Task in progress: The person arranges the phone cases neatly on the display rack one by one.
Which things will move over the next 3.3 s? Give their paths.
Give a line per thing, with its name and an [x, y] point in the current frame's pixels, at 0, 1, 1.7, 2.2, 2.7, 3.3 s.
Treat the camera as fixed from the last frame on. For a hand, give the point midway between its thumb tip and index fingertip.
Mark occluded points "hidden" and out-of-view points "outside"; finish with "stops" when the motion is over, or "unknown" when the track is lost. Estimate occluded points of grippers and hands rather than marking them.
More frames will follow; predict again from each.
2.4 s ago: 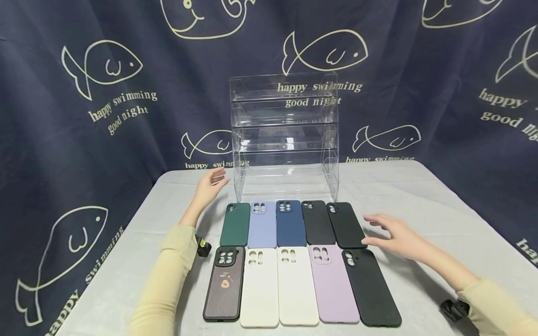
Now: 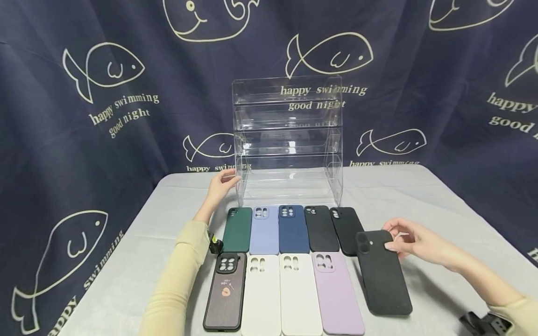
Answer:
black phone case: [383, 273] [369, 196] [363, 162] [352, 129] [342, 100] [328, 76]
right hand: [391, 240] [390, 169] [383, 136] [372, 102] [365, 73] [350, 51]

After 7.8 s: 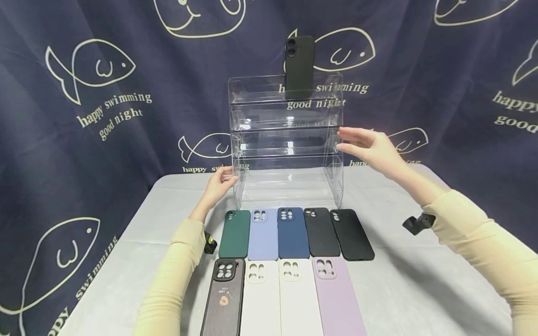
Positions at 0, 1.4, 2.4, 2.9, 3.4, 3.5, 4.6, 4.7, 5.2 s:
lilac phone case: [338, 299] [338, 299] [338, 299] [342, 302] [344, 304] [345, 303] [349, 261] [349, 255] [347, 230]
right hand: [345, 137] [345, 223] [346, 266] [349, 277] [354, 281] [356, 275] [363, 230] [364, 226] [365, 202]

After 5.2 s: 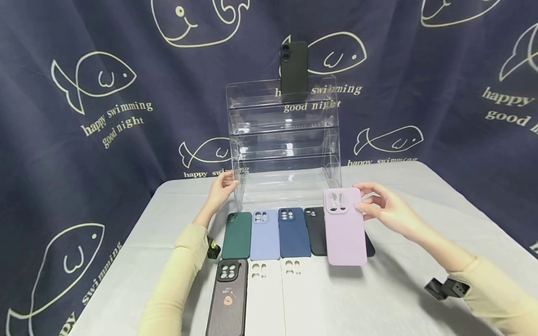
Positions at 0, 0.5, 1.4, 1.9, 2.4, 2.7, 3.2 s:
lilac phone case: [346, 227] [339, 208] [325, 167] [317, 144] [307, 119] [301, 107] [283, 85]
right hand: [361, 199] [356, 180] [343, 139] [336, 117] [328, 91] [322, 80] [303, 59]

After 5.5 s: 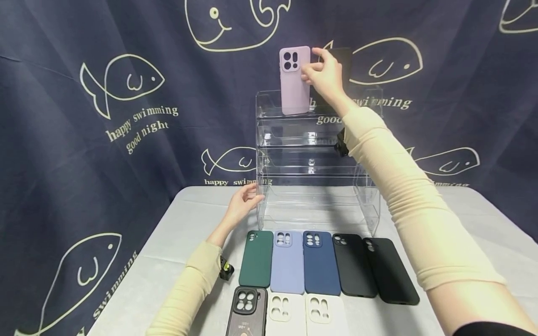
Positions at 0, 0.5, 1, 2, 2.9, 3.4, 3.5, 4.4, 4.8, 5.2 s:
right hand: [313, 56] [311, 64] [327, 76] [343, 118] [363, 179] [364, 216] [362, 227] [342, 295] [342, 311] [343, 316]

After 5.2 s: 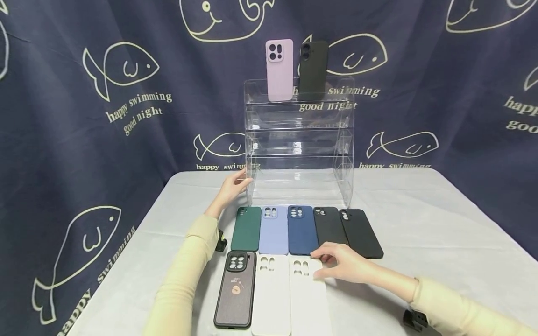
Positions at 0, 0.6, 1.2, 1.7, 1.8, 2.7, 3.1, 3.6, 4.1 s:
white phone case: [309, 297] [312, 299] [318, 282] [319, 270] [320, 268] [323, 229] [324, 209] [327, 184] [331, 160]
right hand: [318, 268] [325, 274] [331, 249] [331, 236] [331, 234] [340, 198] [341, 178] [345, 153] [352, 130]

